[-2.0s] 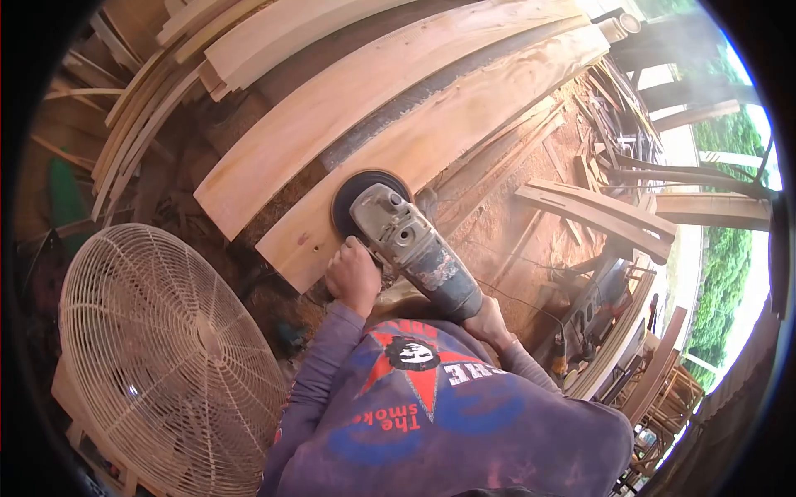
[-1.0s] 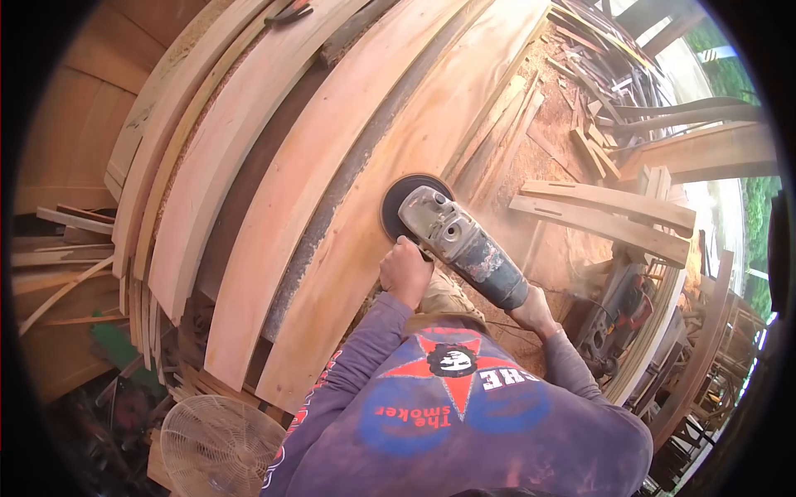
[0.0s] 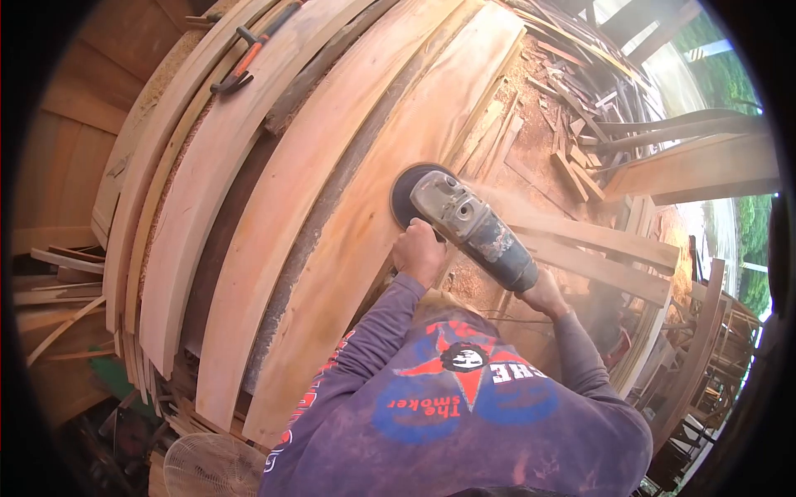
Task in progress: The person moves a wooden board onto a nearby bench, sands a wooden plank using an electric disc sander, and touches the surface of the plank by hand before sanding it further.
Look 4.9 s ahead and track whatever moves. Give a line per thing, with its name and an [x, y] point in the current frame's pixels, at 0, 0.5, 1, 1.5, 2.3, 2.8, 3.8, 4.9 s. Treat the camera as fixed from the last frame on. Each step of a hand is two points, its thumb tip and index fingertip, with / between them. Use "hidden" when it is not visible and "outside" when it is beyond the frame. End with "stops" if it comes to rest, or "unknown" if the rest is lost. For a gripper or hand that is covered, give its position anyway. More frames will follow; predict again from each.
gray electric disc sander: [464, 225] [492, 164] [509, 129] [520, 98] [551, 49] [555, 33] [523, 73] [411, 253]
left hand: [435, 239]/[419, 233] [469, 176]/[454, 170] [490, 142]/[475, 134] [503, 104]/[489, 97] [535, 46]/[527, 43] [541, 29]/[535, 27] [509, 82]/[495, 77] [402, 288]/[389, 298]
right hand: [518, 288]/[518, 278] [546, 230]/[545, 221] [561, 193]/[560, 189] [566, 164]/[565, 159] [590, 99]/[589, 98] [592, 82]/[594, 83] [574, 125]/[573, 124] [495, 238]/[484, 219]

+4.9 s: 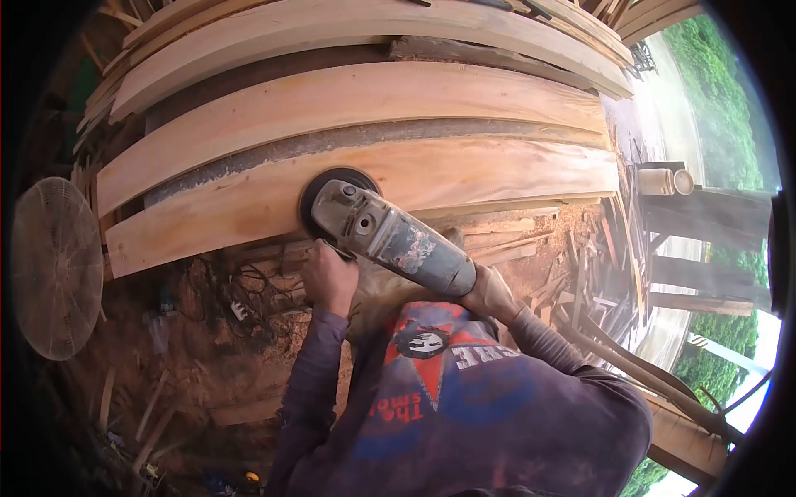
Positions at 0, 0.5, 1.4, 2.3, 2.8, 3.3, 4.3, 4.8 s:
gray electric disc sander: [383, 235] [513, 219] [628, 218] [629, 205] [568, 204] [426, 206] [311, 211] [419, 183]
left hand: [346, 252]/[328, 249] [484, 233]/[472, 221] [621, 210]/[617, 202] [618, 195]/[616, 189] [547, 208]/[541, 198] [392, 237]/[377, 232] [290, 241]/[267, 244] [391, 209]/[372, 198]
right hand: [455, 293]/[459, 271] [554, 279]/[555, 268] [625, 272]/[624, 271] [623, 261]/[622, 263] [583, 269]/[583, 267] [490, 266]/[490, 256] [392, 248]/[401, 221] [483, 251]/[499, 241]

